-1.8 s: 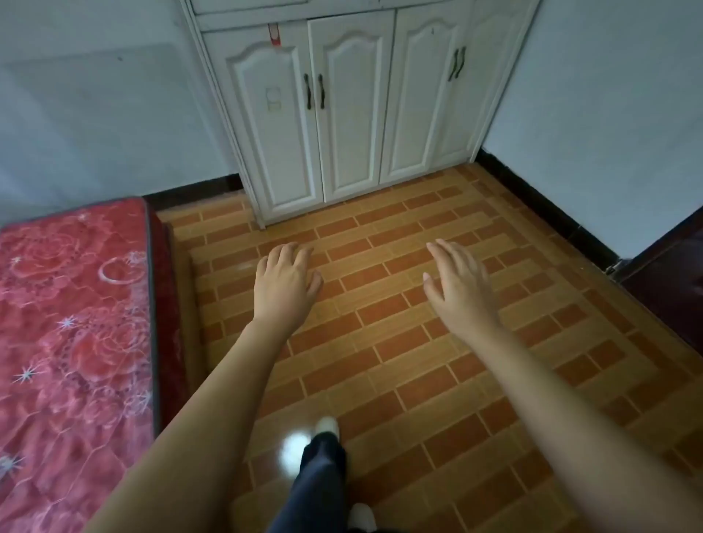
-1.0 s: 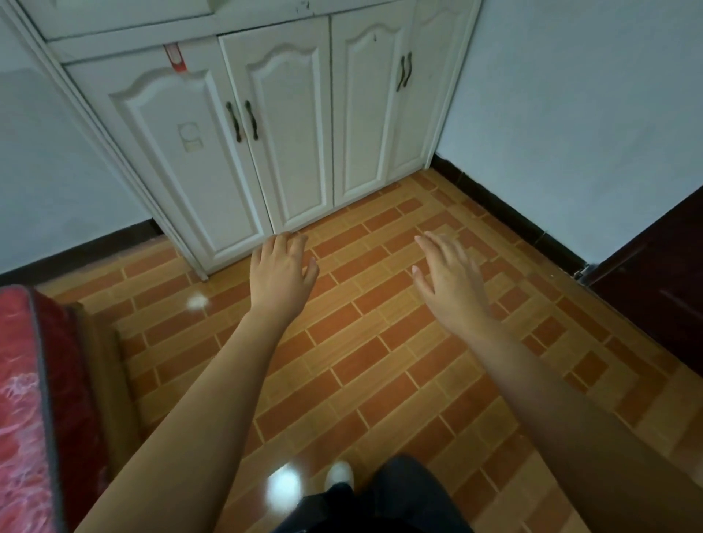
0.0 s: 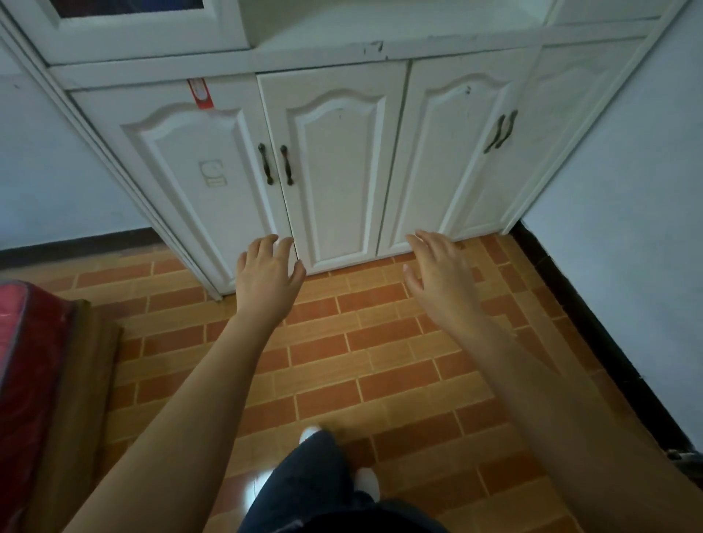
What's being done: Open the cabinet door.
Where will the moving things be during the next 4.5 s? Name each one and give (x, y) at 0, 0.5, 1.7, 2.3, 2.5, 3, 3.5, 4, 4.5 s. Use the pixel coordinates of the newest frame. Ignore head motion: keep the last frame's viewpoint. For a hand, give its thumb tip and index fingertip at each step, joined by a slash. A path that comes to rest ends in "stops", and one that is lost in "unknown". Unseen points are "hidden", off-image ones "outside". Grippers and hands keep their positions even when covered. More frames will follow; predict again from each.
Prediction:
white glass-paneled cabinet door: (132, 24) (132, 24) (132, 24) (132, 24) (132, 24) (132, 24) (132, 24) (132, 24) outside
left hand: (297, 260)/(286, 239) (283, 168)/(272, 155) (229, 117)/(206, 108) outside outside outside outside outside outside
right hand: (406, 264)/(410, 235) (358, 157)/(358, 137) (289, 95)/(277, 78) outside outside outside outside outside outside

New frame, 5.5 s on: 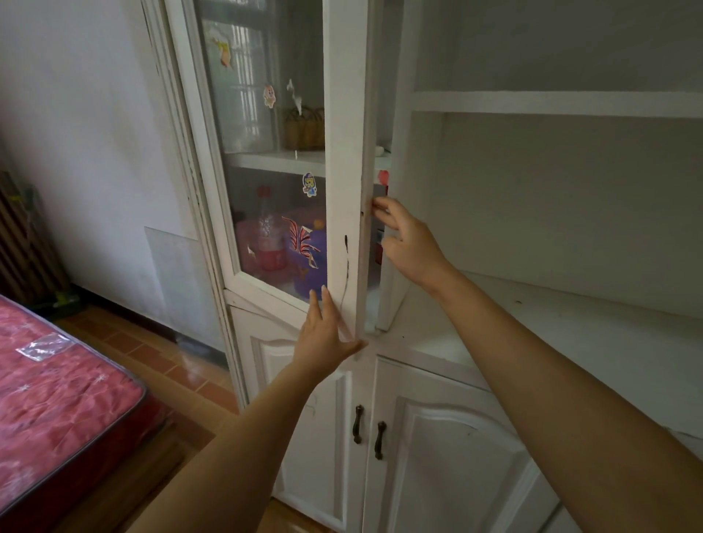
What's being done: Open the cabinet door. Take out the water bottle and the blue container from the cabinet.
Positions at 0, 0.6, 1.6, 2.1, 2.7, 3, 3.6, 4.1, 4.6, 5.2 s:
white glass-paneled cabinet door: (275, 143) (267, 153) (227, 154) (165, 170) (99, 163) (81, 161) (71, 156) (51, 146) (57, 173) (57, 173)
left hand: (370, 340)/(321, 284) (319, 348)/(327, 352) (267, 343)/(279, 368) (202, 368)/(216, 382) (136, 370)/(158, 388) (13, 342)/(64, 331) (8, 352)/outside outside (58, 327)/(35, 280) (290, 307)/(281, 278)
right hand: (383, 238)/(367, 202) (370, 243)/(352, 206) (299, 262)/(280, 191) (210, 277)/(166, 194) (111, 282)/(47, 184) (80, 277)/(9, 187) (129, 293)/(73, 230) (109, 300)/(50, 245) (138, 292)/(111, 245) (356, 293)/(356, 257)

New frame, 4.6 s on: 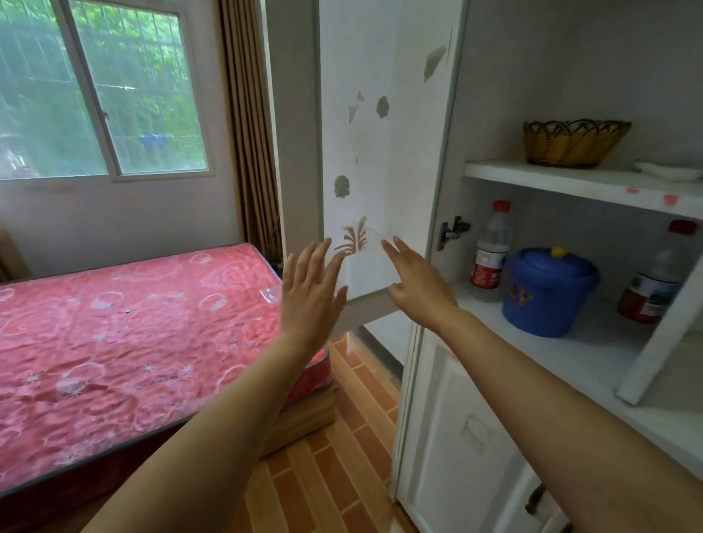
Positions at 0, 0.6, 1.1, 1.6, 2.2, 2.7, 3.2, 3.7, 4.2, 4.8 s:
red-capped water bottle: (492, 248) (492, 248) (492, 248) (492, 248) (492, 248) (493, 243) (492, 243) (488, 247) (488, 259) (457, 329)
blue lidded container with yellow knob: (549, 291) (549, 291) (549, 291) (549, 291) (549, 291) (545, 283) (543, 283) (547, 283) (566, 300) (595, 391)
left hand: (338, 291)/(337, 252) (533, 337)/(525, 303) (532, 353)/(522, 319) (500, 349)/(492, 315) (491, 302)/(479, 273) (500, 281)/(477, 263) (498, 278)/(479, 261) (497, 280)/(475, 267) (500, 296)/(475, 281) (475, 375)/(434, 349)
right hand: (393, 279)/(385, 236) (639, 349)/(645, 305) (671, 385)/(670, 340) (592, 369)/(598, 333) (547, 319)/(577, 295) (531, 307)/(574, 279) (530, 305)/(573, 279) (533, 304)/(573, 280) (546, 320)/(590, 291) (567, 420)/(601, 354)

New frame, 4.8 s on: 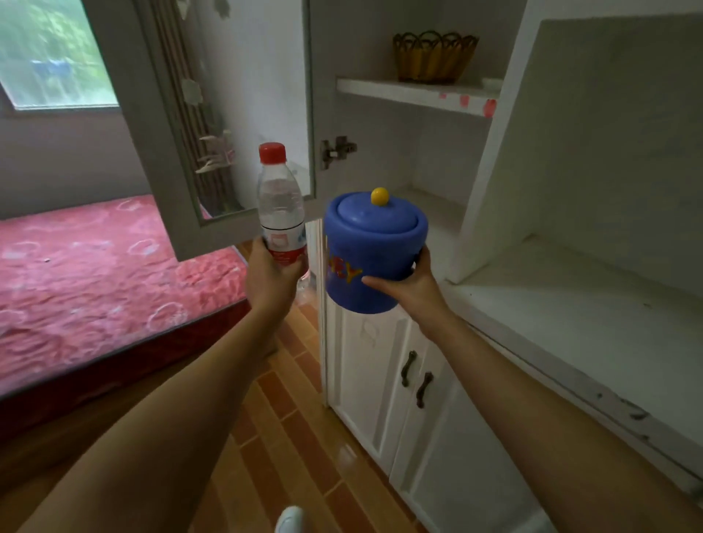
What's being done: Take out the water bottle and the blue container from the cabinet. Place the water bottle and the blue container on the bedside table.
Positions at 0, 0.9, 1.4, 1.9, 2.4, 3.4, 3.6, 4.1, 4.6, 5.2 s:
red-capped water bottle: (282, 215) outside hidden hidden hidden hidden hidden hidden hidden hidden
blue lidded container with yellow knob: (373, 252) (17, 382) outside hidden hidden hidden hidden hidden hidden outside
left hand: (310, 258)/(279, 240) outside unknown
right hand: (363, 280)/(402, 232) (24, 439)/(84, 326) outside unknown

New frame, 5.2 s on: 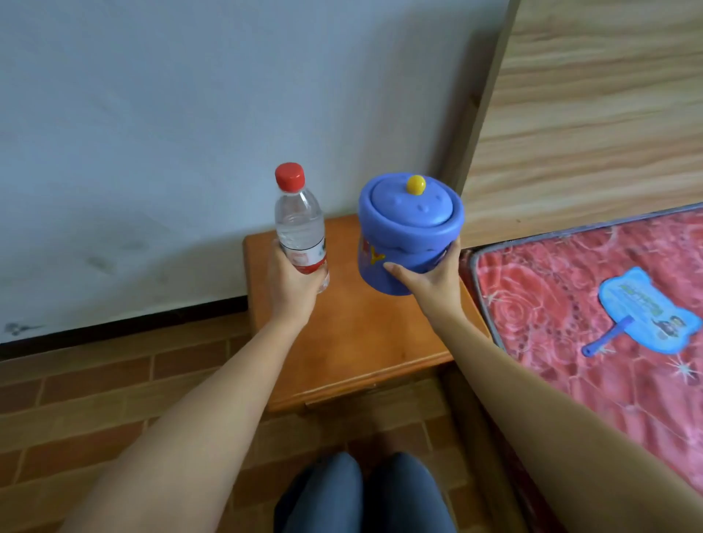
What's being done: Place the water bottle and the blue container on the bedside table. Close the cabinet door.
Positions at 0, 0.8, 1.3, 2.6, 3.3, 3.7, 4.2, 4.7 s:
red-capped water bottle: (300, 227) (309, 237) (309, 234) (306, 243) (306, 243) hidden hidden hidden
blue lidded container with yellow knob: (409, 233) (396, 242) (390, 237) (389, 254) (389, 254) hidden hidden hidden
left hand: (329, 264)/(300, 245) (332, 262)/(301, 241) (332, 260)/(300, 238) (127, 40)/outside unknown
right hand: (387, 263)/(434, 220) (377, 267)/(420, 238) (373, 265)/(414, 235) (359, 13)/outside unknown

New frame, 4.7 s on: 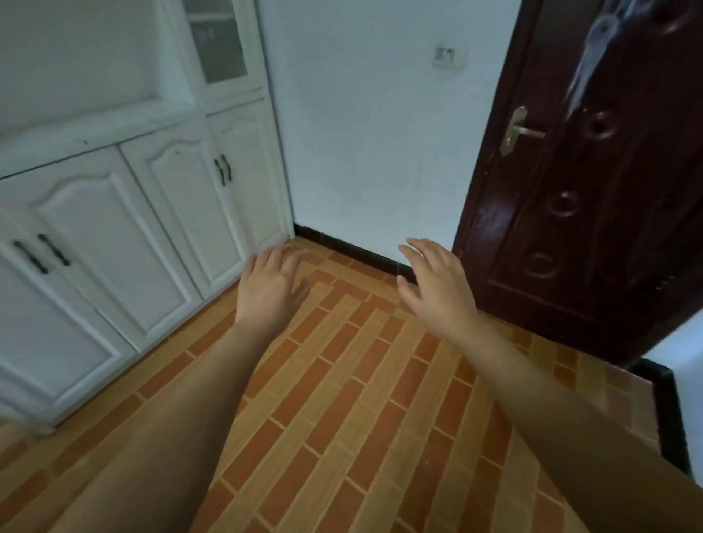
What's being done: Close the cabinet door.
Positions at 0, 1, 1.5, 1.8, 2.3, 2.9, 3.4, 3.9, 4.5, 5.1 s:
left hand: (306, 280)/(298, 255) (122, 342)/(93, 319) (18, 285)/outside outside outside outside outside outside outside outside
right hand: (400, 277)/(403, 251) (240, 288)/(227, 265) (131, 238)/(127, 226) (78, 223)/(78, 215) (11, 186)/(2, 181) outside outside outside outside outside

